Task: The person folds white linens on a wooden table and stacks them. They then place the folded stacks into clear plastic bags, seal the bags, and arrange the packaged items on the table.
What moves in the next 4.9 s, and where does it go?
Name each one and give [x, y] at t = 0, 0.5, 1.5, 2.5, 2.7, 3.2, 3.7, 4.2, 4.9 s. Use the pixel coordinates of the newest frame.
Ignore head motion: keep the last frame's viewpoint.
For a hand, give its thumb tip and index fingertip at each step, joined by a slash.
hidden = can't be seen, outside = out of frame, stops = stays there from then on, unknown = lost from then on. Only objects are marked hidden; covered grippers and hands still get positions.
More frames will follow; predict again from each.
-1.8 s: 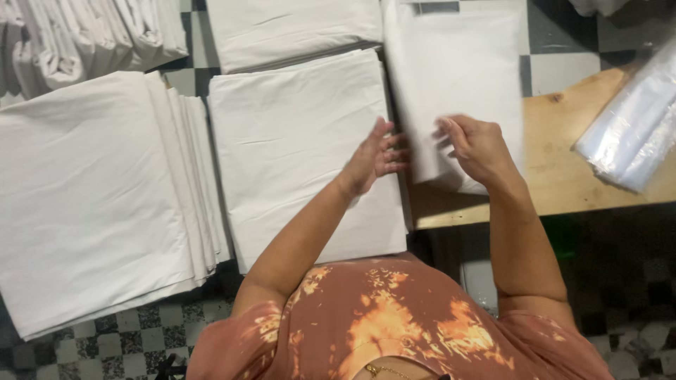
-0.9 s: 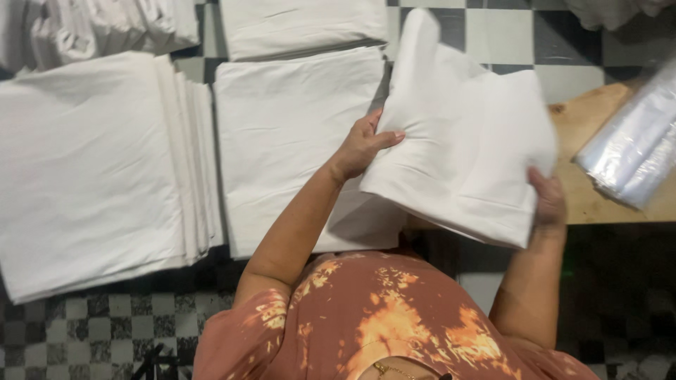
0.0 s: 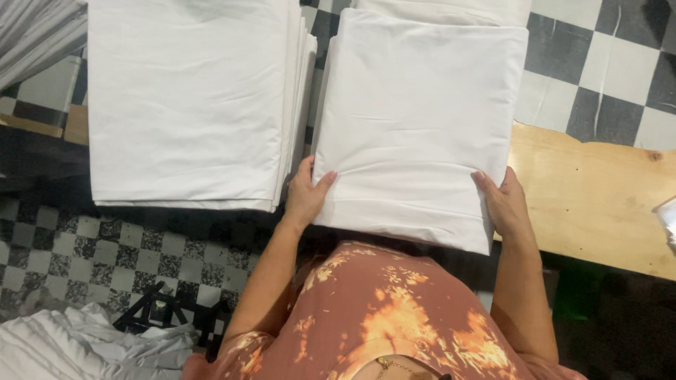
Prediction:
folded white linen: [417, 129] [422, 135] [451, 128] [386, 118] stops
folded off-white linen: hidden hidden hidden outside outside outside [584, 117] [609, 153] outside
stack of folded white linens: [325, 106] [324, 109] [346, 124] [631, 74] [631, 74] [631, 74] [631, 74] [631, 74] hidden
left hand: [335, 172]/[316, 153] [339, 163]/[313, 143] [381, 143]/[350, 126] [524, 121]/[521, 79] [519, 119]/[518, 79] [579, 91]/[562, 86] [531, 114]/[501, 117] [554, 139]/[550, 100] outside
right hand: [477, 172]/[483, 165] [485, 156]/[495, 147] [518, 138]/[544, 137] outside outside outside [631, 162]/[647, 167] [654, 189]/[652, 177] outside

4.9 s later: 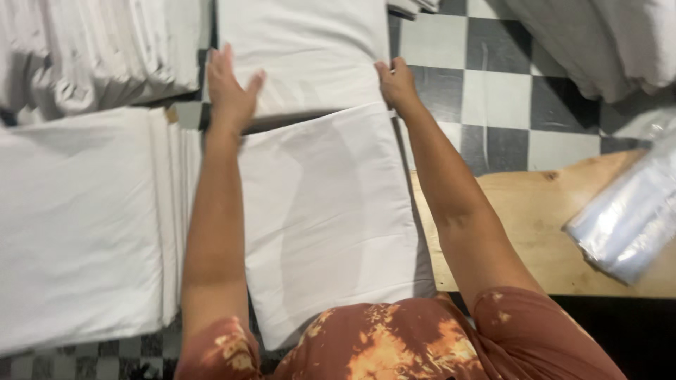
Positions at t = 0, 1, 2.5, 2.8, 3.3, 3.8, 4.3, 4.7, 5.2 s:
folded white linen: [330, 216] [330, 216] [330, 216] [330, 216] [330, 216] [330, 216] [357, 183] [106, 326] [207, 274]
folded off-white linen: [304, 51] [339, 63] stops
folded white linen: hidden hidden [641, 42] [502, 95] [513, 107] [549, 148] [538, 152] [426, 134] [337, 162]
left hand: [263, 74]/[225, 42] [409, 129]/[397, 93] [462, 122]/[455, 101] [454, 113]/[458, 127] [465, 133]/[445, 113] [323, 175]/[293, 169] [300, 201]/[298, 184] [56, 315]/[31, 296] [104, 221]/[104, 214]
right hand: [378, 63]/[387, 69] outside [585, 61]/[582, 68] [586, 93]/[596, 85] [568, 123]/[562, 129] [622, 163]/[623, 140] [602, 143]/[600, 130] [461, 133]/[470, 130] [325, 193]/[321, 184]

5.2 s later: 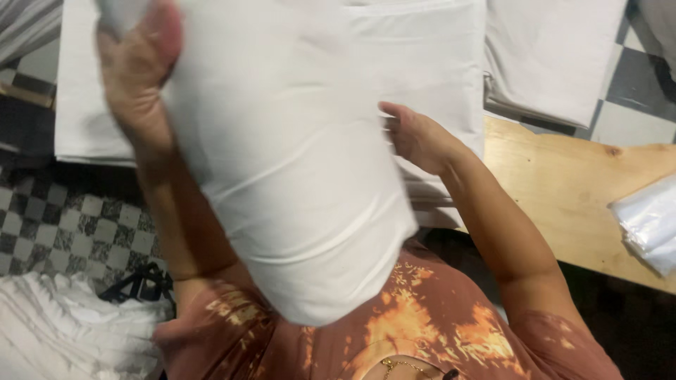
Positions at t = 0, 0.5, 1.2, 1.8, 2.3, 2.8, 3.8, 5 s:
folded white linen: [285, 148] [412, 32] [432, 102] [445, 115] [478, 135] [446, 149] [446, 129] [446, 129]
left hand: [206, 42]/[208, 33] [312, 21]/[319, 6] [353, 106]/[343, 94] [364, 146]/[340, 136] [401, 178]/[375, 143] [366, 192]/[348, 162] [376, 12]/outside outside

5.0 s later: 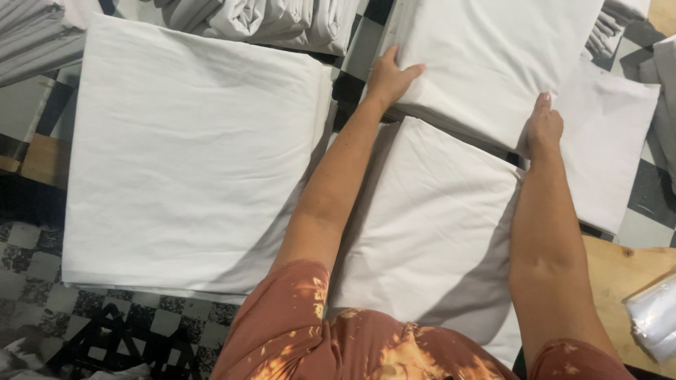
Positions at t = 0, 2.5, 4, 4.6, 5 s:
folded off-white linen: [491, 58] hidden outside outside hidden
folded pinkish-white linen: [602, 142] [540, 45] [387, 89] [339, 83] [337, 82]
stack of folded cream linens: [615, 26] [615, 26] [615, 26] outside outside
left hand: [424, 70]/[395, 46] [474, 25]/[438, 4] [315, 148]/[306, 125] [293, 159]/[288, 133] [290, 155]/[286, 130]
right hand: [547, 91]/[542, 113] outside [448, 71]/[438, 66] [498, 25]/[509, 17] [540, 43]/[538, 46]

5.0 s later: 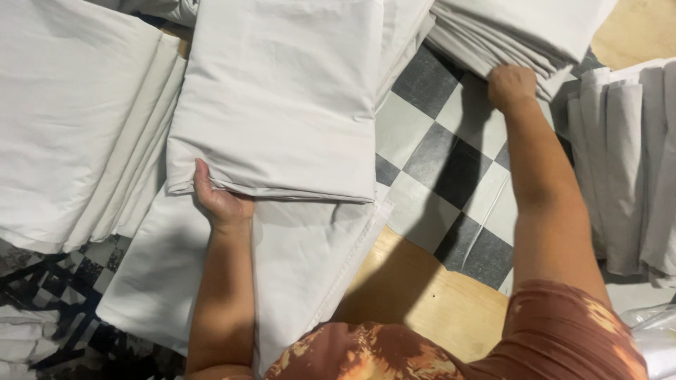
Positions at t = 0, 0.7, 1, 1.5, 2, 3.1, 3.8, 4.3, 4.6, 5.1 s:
folded pinkish-white linen: [277, 95] [280, 95] [331, 102] stops
stack of folded cream linens: [518, 32] [478, 131] [509, 160] [506, 155] [521, 156] [528, 160] [528, 156] [518, 158] [533, 163] [537, 167]
left hand: [199, 162]/[208, 136] [195, 153]/[208, 124] [313, 145]/[268, 123] [437, 125]/[408, 130] [476, 83]/[460, 75] [470, 115]/[432, 100] [477, 109]/[464, 110] [482, 110]/[451, 116] [504, 124]/[487, 128] [511, 135]/[492, 137]
right hand: [499, 83]/[498, 86] [480, 229]/[482, 226] [503, 234]/[504, 235] [570, 171]/[577, 177] [596, 158]/[591, 155] [581, 196]/[583, 196] [587, 203]/[579, 207] [611, 213]/[573, 200] [579, 265]/[559, 255] [534, 232]/[523, 204]

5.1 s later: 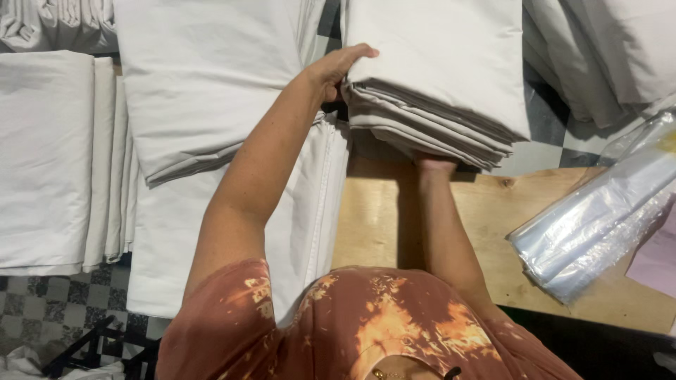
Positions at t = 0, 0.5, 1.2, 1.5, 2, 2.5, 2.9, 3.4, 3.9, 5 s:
folded pinkish-white linen: [211, 79] [211, 79] [211, 79] [203, 87] [170, 101] [374, 35] [421, 22] [426, 23] [426, 23] hidden
stack of folded cream linens: [435, 74] [438, 78] [416, 115] stops
folded cream linen: hidden hidden hidden hidden hidden hidden [651, 25] [651, 25] [577, 42] [398, 12]
left hand: [378, 50]/[376, 62] [381, 93]/[375, 96] [283, 52]/[254, 31] [138, 119]/[144, 134] [123, 124]/[119, 115] [307, 3]/outside [348, 71]/[321, 39] [353, 69]/[326, 46] [434, 39]/[442, 53] [328, 40]/[311, 26]
right hand: [463, 133]/[444, 112] [491, 133]/[495, 128] [405, 76]/[420, 51] [273, 62]/[289, 63] [251, 89]/[255, 81] outside [483, 46]/[491, 50] [623, 78]/[659, 52] [499, 45]/[513, 65] [467, 25]/[474, 29]

